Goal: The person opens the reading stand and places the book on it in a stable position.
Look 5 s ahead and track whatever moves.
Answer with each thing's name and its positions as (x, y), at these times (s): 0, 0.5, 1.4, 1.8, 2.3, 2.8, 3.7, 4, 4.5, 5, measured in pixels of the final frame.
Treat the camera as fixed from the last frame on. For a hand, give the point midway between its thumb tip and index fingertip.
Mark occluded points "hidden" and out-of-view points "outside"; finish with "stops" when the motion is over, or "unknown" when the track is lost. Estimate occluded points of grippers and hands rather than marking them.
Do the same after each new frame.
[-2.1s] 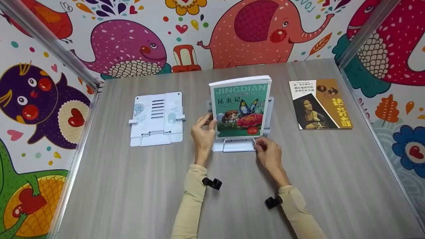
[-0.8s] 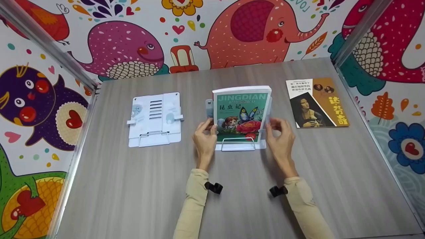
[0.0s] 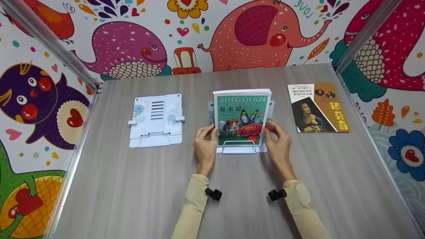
green book with butterfly cover: (241, 119) (241, 119) (254, 99) (261, 91) (265, 85) stops
pale blue folding reading stand: (240, 149) (239, 149) (250, 130) (256, 121) (260, 116) stops
pale blue folding reading stand: (157, 120) (157, 120) (157, 120) (157, 120) (157, 120) (157, 120) (157, 120) (157, 120) (165, 124) (185, 133)
left hand: (214, 130) (212, 147) (223, 130) (231, 124) (237, 121) (208, 128) (128, 141) (130, 141) (139, 146) (159, 156)
right hand: (266, 129) (264, 148) (269, 132) (274, 122) (279, 118) (240, 131) (180, 137) (179, 139) (187, 142) (211, 149)

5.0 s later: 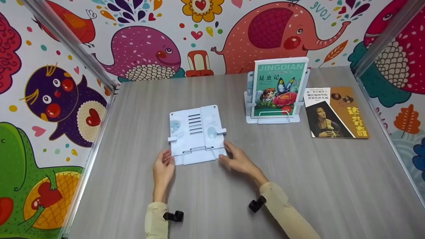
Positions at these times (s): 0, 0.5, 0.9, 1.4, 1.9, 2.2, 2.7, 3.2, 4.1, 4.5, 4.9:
pale blue folding reading stand: (196, 134) (213, 146) (226, 154) (239, 158) (245, 157) (245, 157) (244, 157) (245, 158) (244, 157) stops
left hand: (171, 157) (185, 168) (196, 175) (209, 177) (210, 170) (211, 148) (216, 144) stops
right hand: (221, 151) (241, 160) (256, 171) (270, 176) (274, 179) (265, 186) (266, 185) (266, 187) (266, 189) (266, 187) (273, 167)

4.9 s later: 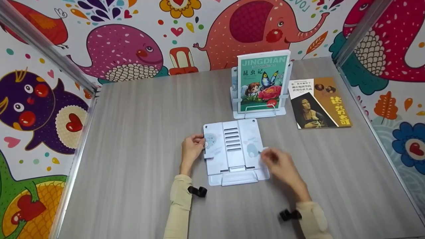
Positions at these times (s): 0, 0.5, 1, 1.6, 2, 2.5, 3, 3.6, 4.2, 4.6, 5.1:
pale blue folding reading stand: (234, 151) (234, 151) (234, 145) (236, 152) (236, 156) (237, 160) stops
left hand: (205, 142) (205, 147) (202, 140) (199, 138) (199, 146) (198, 156) (200, 166) (199, 153) (210, 131) (216, 127) (218, 125)
right hand: (261, 161) (262, 144) (264, 139) (271, 133) (273, 141) (276, 152) (279, 160) (278, 169) (248, 190) (238, 190) (253, 169)

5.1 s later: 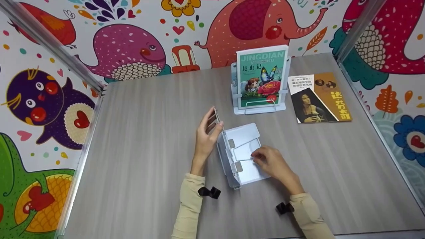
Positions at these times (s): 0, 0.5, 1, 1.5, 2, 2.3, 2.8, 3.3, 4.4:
pale blue folding reading stand: (236, 154) (237, 153) (240, 152) (244, 152) (248, 151) (248, 150) (247, 148) stops
left hand: (218, 118) (221, 117) (233, 115) (242, 114) (249, 113) (248, 113) (230, 123) (229, 125) (214, 143)
right hand: (252, 162) (253, 161) (254, 160) (257, 159) (257, 160) (258, 159) (268, 170) (253, 174) (278, 152)

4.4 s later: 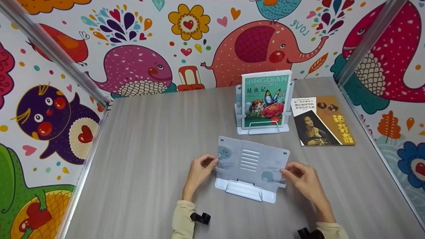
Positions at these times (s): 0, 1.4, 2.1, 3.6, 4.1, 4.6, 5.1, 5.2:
pale blue folding reading stand: (250, 168) (243, 154) (239, 159) stops
ochre and white book with portrait cover: (323, 121) (323, 121) (320, 121) (329, 143) (341, 130) (284, 121) (248, 125) (248, 128)
left hand: (217, 164) (214, 158) (296, 157) (305, 160) (297, 154) (245, 145) (219, 151) (217, 152)
right hand: (282, 174) (275, 149) (330, 142) (362, 174) (344, 160) (300, 147) (274, 148) (272, 149)

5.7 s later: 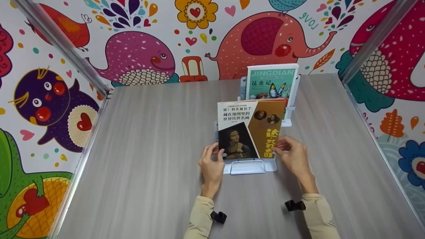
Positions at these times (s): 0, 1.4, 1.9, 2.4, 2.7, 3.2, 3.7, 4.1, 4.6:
pale blue folding reading stand: (250, 166) (248, 170) (248, 170) (248, 170) (248, 171) (245, 170) (225, 167) (216, 166) (211, 156)
ochre and white book with portrait cover: (250, 129) (248, 140) (248, 140) (248, 140) (248, 140) (245, 140) (224, 137) (214, 137) (208, 127)
left hand: (220, 148) (216, 166) (217, 167) (217, 168) (218, 168) (216, 168) (197, 166) (189, 165) (187, 159)
right hand: (274, 148) (276, 165) (276, 165) (275, 165) (275, 165) (272, 165) (251, 164) (241, 163) (234, 156)

